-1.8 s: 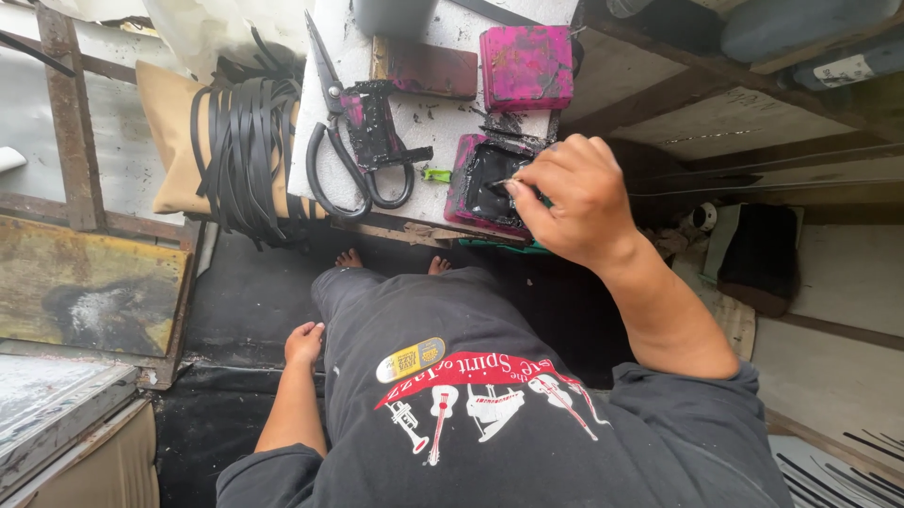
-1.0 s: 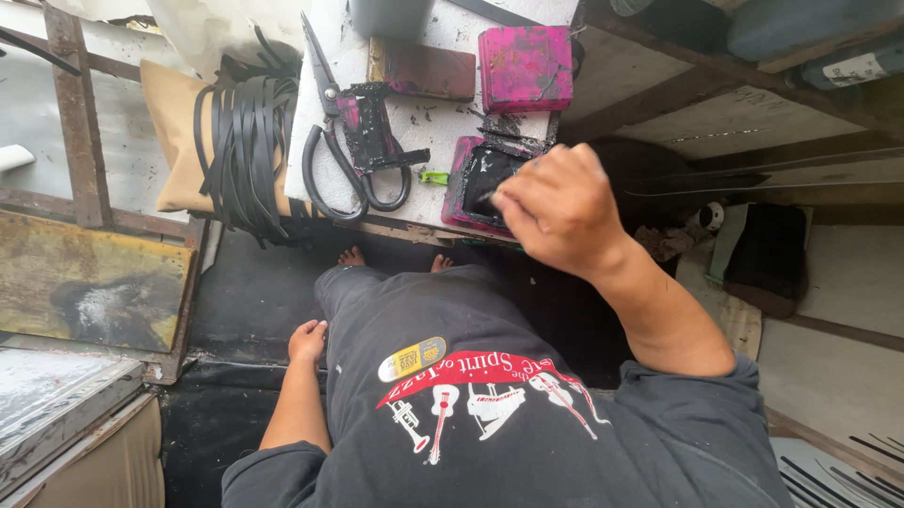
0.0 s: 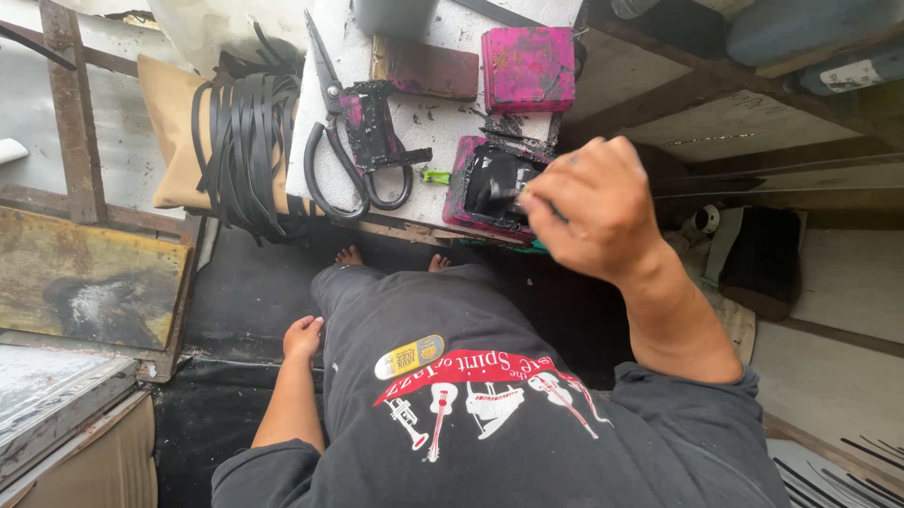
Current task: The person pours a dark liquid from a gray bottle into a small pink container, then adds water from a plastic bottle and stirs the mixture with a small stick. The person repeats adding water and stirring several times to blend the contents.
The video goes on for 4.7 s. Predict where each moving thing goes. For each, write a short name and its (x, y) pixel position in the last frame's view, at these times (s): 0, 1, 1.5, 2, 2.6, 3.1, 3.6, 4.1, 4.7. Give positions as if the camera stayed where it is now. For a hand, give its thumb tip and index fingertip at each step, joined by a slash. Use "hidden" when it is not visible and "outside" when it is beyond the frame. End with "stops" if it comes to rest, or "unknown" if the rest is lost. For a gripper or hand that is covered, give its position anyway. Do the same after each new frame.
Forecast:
small stirring stick: (508, 193) (498, 170) (506, 166) stops
clear plastic water bottle with blue cap: (631, 7) (631, 7) (631, 7) outside (677, 187) (655, 194) (645, 201) (617, 202) outside
left hand: (324, 318)/(315, 318) (324, 318)/(314, 318) (322, 328)/(314, 327) (330, 353)/(322, 357) (319, 300)/(310, 299) (314, 326)/(308, 327) (320, 316)/(313, 316) (328, 322)/(319, 322) (341, 340)/(334, 340)
right hand: (519, 195)/(526, 195) (519, 164)/(519, 160) outside outside (632, 213)/(621, 150) (634, 194)/(585, 157) (607, 202)/(586, 164) (595, 236)/(618, 154) outside

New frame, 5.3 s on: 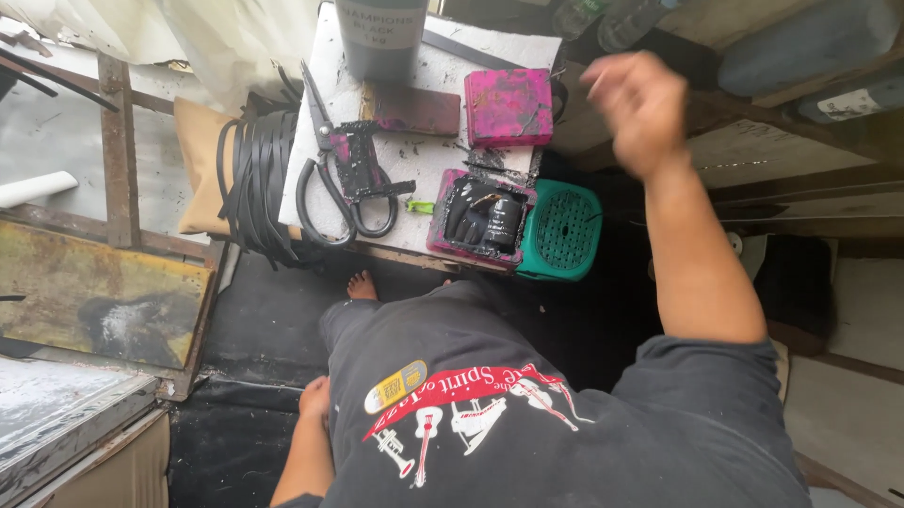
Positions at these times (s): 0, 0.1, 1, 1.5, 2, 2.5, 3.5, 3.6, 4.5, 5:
small stirring stick: (484, 199) (484, 199) (475, 222) (475, 213) (480, 200) (478, 203) (464, 220) (473, 212) (459, 230) (463, 221)
left hand: (332, 375)/(330, 387) (330, 356)/(323, 362) (324, 356)/(315, 358) stops
right hand: (599, 89)/(596, 77) (523, 178)/(525, 154) (472, 227)/(477, 231) (468, 222)/(473, 225) (480, 204)/(486, 210) (480, 205)/(490, 214) (462, 217)/(469, 221) (469, 218)/(475, 222) (458, 225)/(466, 228) (459, 222)/(467, 225)

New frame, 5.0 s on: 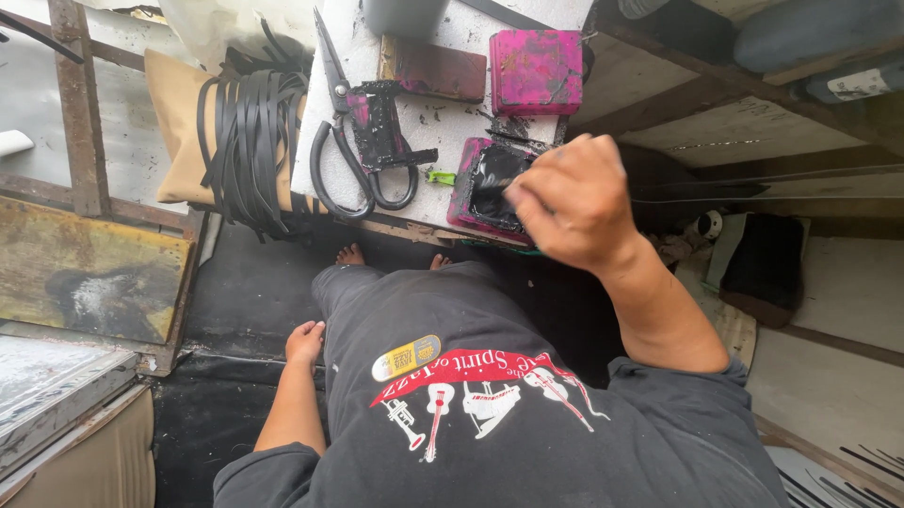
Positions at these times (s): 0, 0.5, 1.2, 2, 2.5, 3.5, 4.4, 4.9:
small stirring stick: (497, 189) (514, 170) (499, 184) (509, 147) (504, 170) (510, 174) (519, 150) (490, 169)
left hand: (325, 322)/(315, 323) (323, 320)/(313, 321) (319, 320)/(309, 321) (320, 326)/(313, 327) (373, 291)/(378, 297) (314, 330)/(306, 332) (322, 316)/(318, 314) (324, 318)/(320, 317)
right hand: (507, 189)/(514, 193) (521, 179)/(528, 182) (513, 183)/(520, 189) (514, 153)/(524, 153) (522, 162)/(538, 171) (521, 176)/(527, 182) (522, 155)/(538, 165) (488, 162)/(510, 169)

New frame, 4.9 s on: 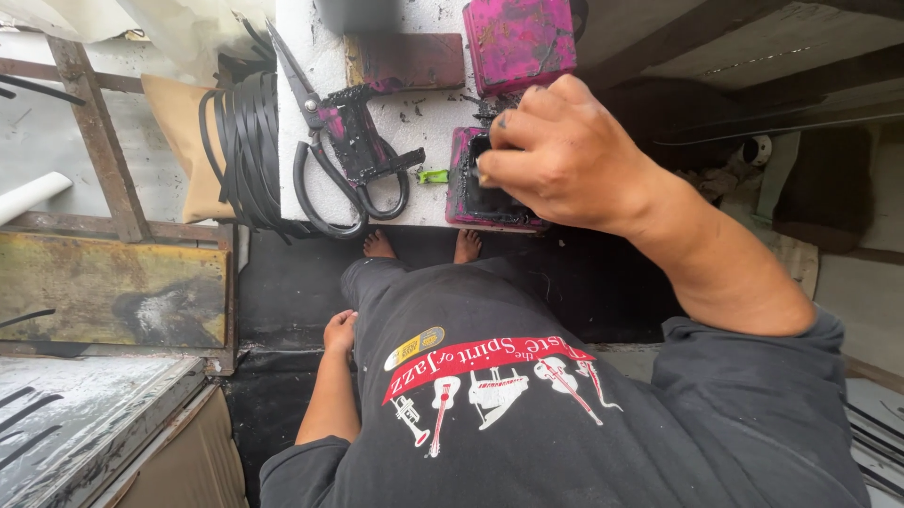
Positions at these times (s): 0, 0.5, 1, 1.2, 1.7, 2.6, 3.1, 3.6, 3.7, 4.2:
small stirring stick: (479, 168) (489, 202) (488, 209) (495, 175) (487, 181) (502, 169) (494, 166) (493, 180) (496, 179) (500, 157)
right hand: (476, 161)/(501, 165) (489, 187)/(515, 184) (490, 192)/(514, 195) (497, 178)/(515, 181) (489, 175)/(507, 177) (508, 166)/(527, 171) (500, 160)/(511, 162) (499, 173)/(510, 177) (501, 183)/(513, 186) (501, 161)/(516, 169)

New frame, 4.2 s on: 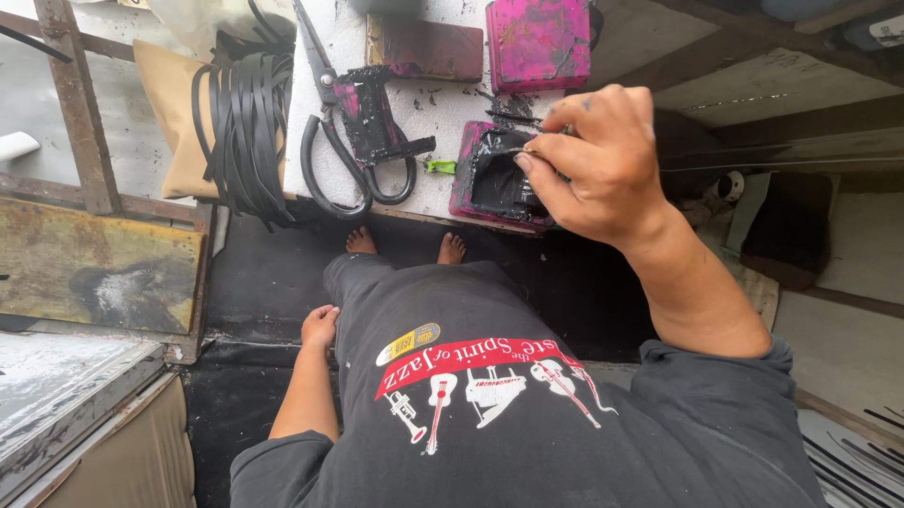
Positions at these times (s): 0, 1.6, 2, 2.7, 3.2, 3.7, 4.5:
clear plastic water bottle with blue cap: hidden (832, 8) (693, 169) (667, 171) (664, 168) (763, 67) hidden
left hand: (337, 308)/(334, 307) (332, 319)/(329, 318) (332, 289)/(327, 287) (336, 308)/(333, 307) (335, 305)/(333, 304) (340, 303)/(336, 301) (346, 333)/(343, 332)
right hand: (516, 153)/(529, 163) (777, 40)/outside (646, 194)/(646, 131) (625, 179)/(607, 139) (614, 181)/(615, 132) (717, 103)/(790, 26) unknown

